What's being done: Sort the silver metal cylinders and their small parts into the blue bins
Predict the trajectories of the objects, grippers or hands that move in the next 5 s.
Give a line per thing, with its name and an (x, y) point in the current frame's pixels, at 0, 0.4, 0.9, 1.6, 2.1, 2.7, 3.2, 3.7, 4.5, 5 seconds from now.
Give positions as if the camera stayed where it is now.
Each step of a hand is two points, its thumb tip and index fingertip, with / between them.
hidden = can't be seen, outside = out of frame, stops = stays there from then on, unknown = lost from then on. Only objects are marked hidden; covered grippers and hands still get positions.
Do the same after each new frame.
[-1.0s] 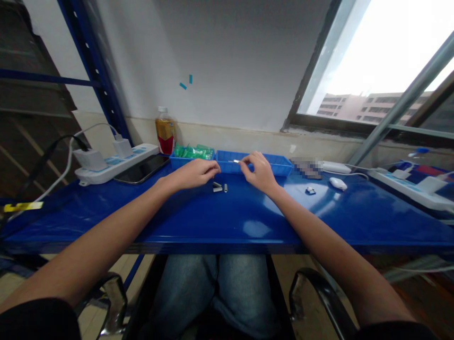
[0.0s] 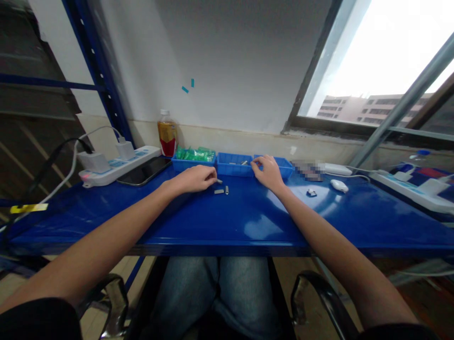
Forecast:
silver metal cylinder: (219, 181) (225, 175) (228, 175) (229, 168) (229, 172) (226, 169) (230, 172) (232, 171) (248, 161) hidden
left hand: (217, 181)/(215, 181) (223, 172)/(221, 177) (225, 180)/(226, 176) (228, 174)/(226, 173) (228, 176)/(229, 173) (225, 173)/(225, 170) (226, 173)/(226, 177) (228, 177)/(230, 169) (221, 192)/(218, 186) (222, 186)/(220, 185)
right hand: (252, 163)/(252, 166) (227, 181)/(228, 177) (231, 175)/(232, 179) (232, 175)/(230, 168) (232, 174)/(233, 173) (240, 171)/(240, 173) (231, 178)/(230, 170) (233, 173)/(234, 177) (249, 162)/(250, 165) (258, 161)/(258, 164)

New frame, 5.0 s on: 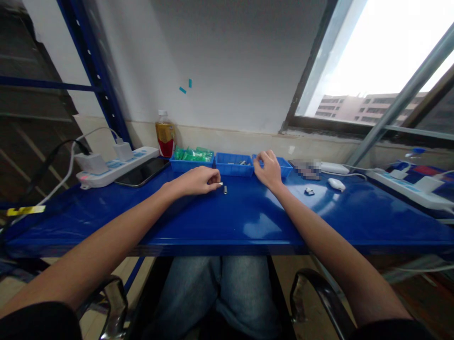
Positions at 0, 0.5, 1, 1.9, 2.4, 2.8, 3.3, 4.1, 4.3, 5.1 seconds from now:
silver metal cylinder: (220, 183) (226, 173) (228, 171) (230, 176) (226, 171) (231, 171) stops
left hand: (220, 185)/(218, 185) (226, 173)/(224, 173) (227, 176)/(227, 171) (228, 179)/(227, 175) (224, 169)/(222, 174) (228, 171)/(226, 175) (228, 171)/(224, 176) (230, 176)/(233, 170) stops
right hand: (256, 160)/(256, 163) (232, 180)/(228, 171) (231, 172)/(230, 174) (233, 174)/(233, 178) (228, 177)/(227, 172) (232, 174)/(231, 175) (231, 175)/(231, 178) (235, 169)/(235, 180) stops

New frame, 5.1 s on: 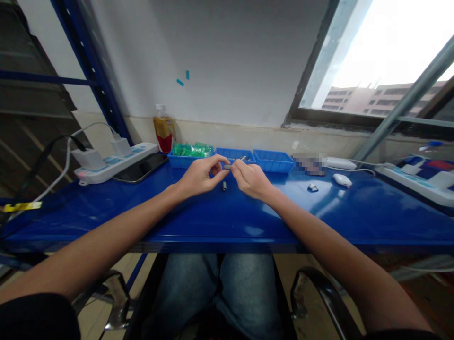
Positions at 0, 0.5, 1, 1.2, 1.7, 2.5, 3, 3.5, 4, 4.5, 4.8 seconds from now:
silver metal cylinder: (228, 167) (229, 167) (229, 167) (229, 166) (249, 155) hidden hidden hidden hidden hidden hidden
silver metal cylinder: (224, 186) (224, 186) (224, 186) (224, 186) (224, 186) (223, 185) (226, 171) (228, 171) (227, 168) stops
left hand: (228, 172)/(229, 166) (225, 168)/(224, 171) (226, 170)/(226, 169) (224, 166)/(223, 172) (228, 185)/(224, 180) (226, 192)/(223, 186) (227, 175)/(217, 174) (226, 179)/(229, 172) (224, 170)/(222, 177) (227, 173)/(227, 171) (225, 169)/(224, 172)
right hand: (233, 168)/(233, 174) (230, 170)/(231, 173) (232, 167)/(232, 172) (228, 171)/(229, 166) (252, 157)/(254, 157) (256, 159)/(259, 156) (226, 182)/(229, 174) (230, 171)/(234, 180) (228, 173)/(230, 171) (230, 171)/(232, 178) (227, 172)/(229, 170)

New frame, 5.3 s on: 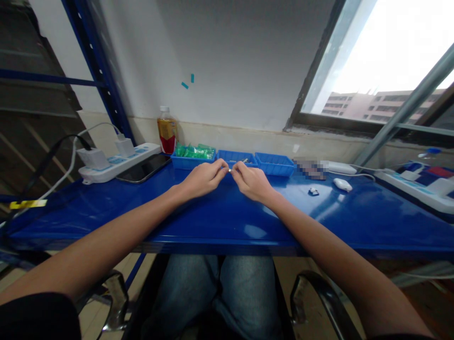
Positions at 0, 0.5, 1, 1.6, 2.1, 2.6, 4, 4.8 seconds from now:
silver metal cylinder: (230, 170) (233, 169) (231, 168) (253, 161) hidden hidden hidden hidden
blue plastic bin: (236, 160) (236, 160) (236, 160) (236, 160) (236, 160) (235, 163) (228, 164) (235, 163)
left hand: (227, 171)/(227, 173) (230, 174)/(229, 172) (229, 173)/(229, 170) (230, 184)/(230, 179) (230, 186)/(230, 183) (229, 184)/(229, 181) (212, 171)/(213, 164) (213, 169)/(210, 161)
right hand: (233, 171)/(233, 174) (234, 171)/(235, 176) (235, 170)/(237, 174) (256, 164)/(256, 162) (258, 164)/(259, 159) (249, 174)/(251, 166) (241, 179)/(245, 175) (255, 168)/(256, 151)

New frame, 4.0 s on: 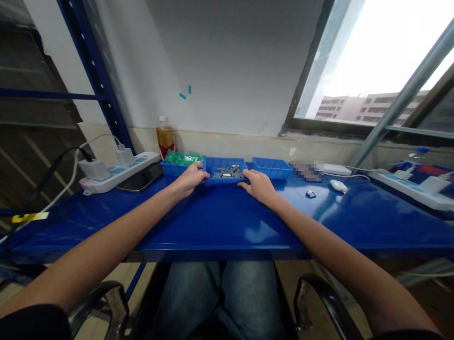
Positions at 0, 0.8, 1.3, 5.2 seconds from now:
right hand: (240, 184)/(243, 180) (252, 173)/(253, 156) (251, 174)/(251, 154) (224, 182)/(236, 167)

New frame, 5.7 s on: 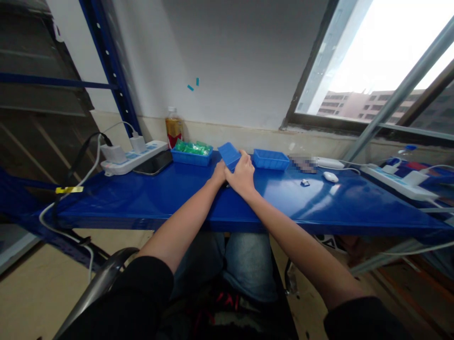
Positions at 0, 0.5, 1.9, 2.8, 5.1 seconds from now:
blue plastic bin: (230, 157) (237, 153) (233, 146) stops
blue plastic bin: (271, 160) (271, 160) (271, 160) (271, 157) (261, 140)
bunch of small metal parts: hidden hidden (273, 155) (270, 155) (240, 159)
right hand: (229, 168)/(239, 152) (243, 165)/(247, 148) (241, 141)/(241, 142) (283, 156)/(285, 155) (273, 150)/(271, 148)

